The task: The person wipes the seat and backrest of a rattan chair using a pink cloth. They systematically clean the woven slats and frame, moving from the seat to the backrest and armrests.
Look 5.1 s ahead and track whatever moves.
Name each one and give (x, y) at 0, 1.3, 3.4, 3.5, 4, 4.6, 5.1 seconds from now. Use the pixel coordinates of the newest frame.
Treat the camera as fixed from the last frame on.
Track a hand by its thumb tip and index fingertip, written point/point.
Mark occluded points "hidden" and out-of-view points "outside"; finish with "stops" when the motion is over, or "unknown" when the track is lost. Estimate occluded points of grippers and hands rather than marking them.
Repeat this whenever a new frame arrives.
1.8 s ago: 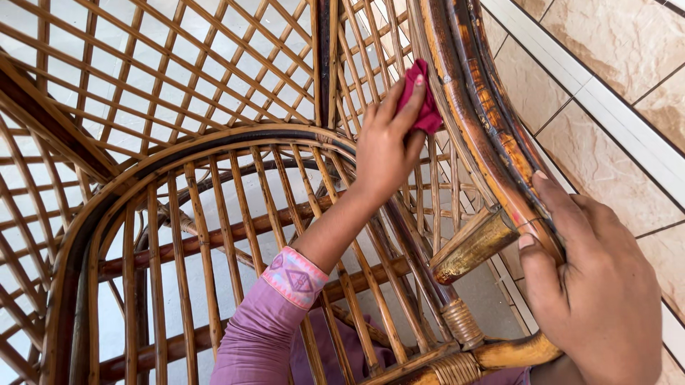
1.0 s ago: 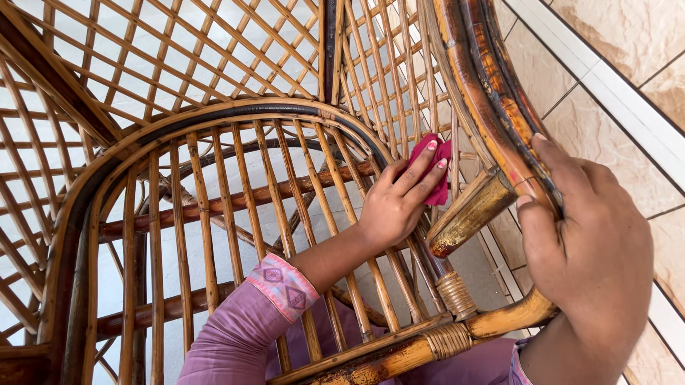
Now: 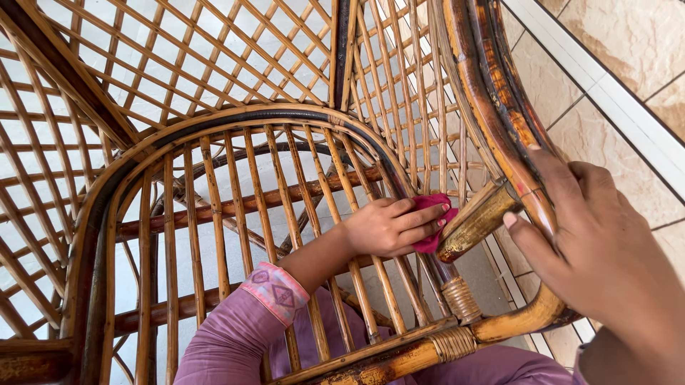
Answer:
pink cloth: (432, 221) (412, 121) outside outside (395, 1) (410, 92) (413, 174)
left hand: (421, 247)/(433, 223) (407, 145)/(426, 122) outside outside (396, 24)/outside (394, 109)/(415, 85) (397, 177)/(420, 171)
right hand: (515, 219)/(542, 151) (526, 212)/(539, 220) (522, 181)/(542, 181) (524, 180)/(543, 182) (516, 184)/(538, 191) (521, 180)/(541, 188) (525, 175)/(539, 189)

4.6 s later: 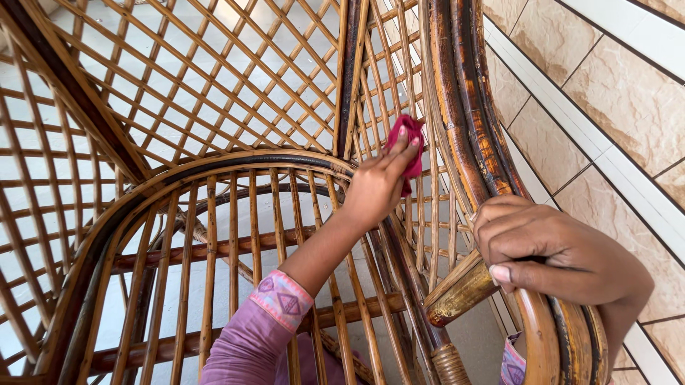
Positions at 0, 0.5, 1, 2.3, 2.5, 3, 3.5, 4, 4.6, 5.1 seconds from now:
pink cloth: (406, 150) (405, 230) (367, 25) (398, 90) (400, 114) (401, 161) (409, 189) (413, 222) (394, 224) (366, 34)
left hand: (389, 164)/(410, 143) (390, 232)/(413, 228) (344, 35)/(366, 24) (391, 107)/(403, 87) (394, 130)/(405, 114) (400, 176)/(406, 157) (404, 205)/(412, 188) (406, 238)/(417, 226) (391, 212)/(407, 214) (360, 22)/outside
right hand: (498, 271)/(521, 279) (503, 264)/(520, 278) (503, 273)/(520, 279) (504, 277)/(519, 286) (501, 277)/(521, 285) (498, 276)/(519, 283) (507, 274)/(528, 284) (513, 272)/(530, 282) (517, 278)/(531, 284) (520, 284)/(539, 294)

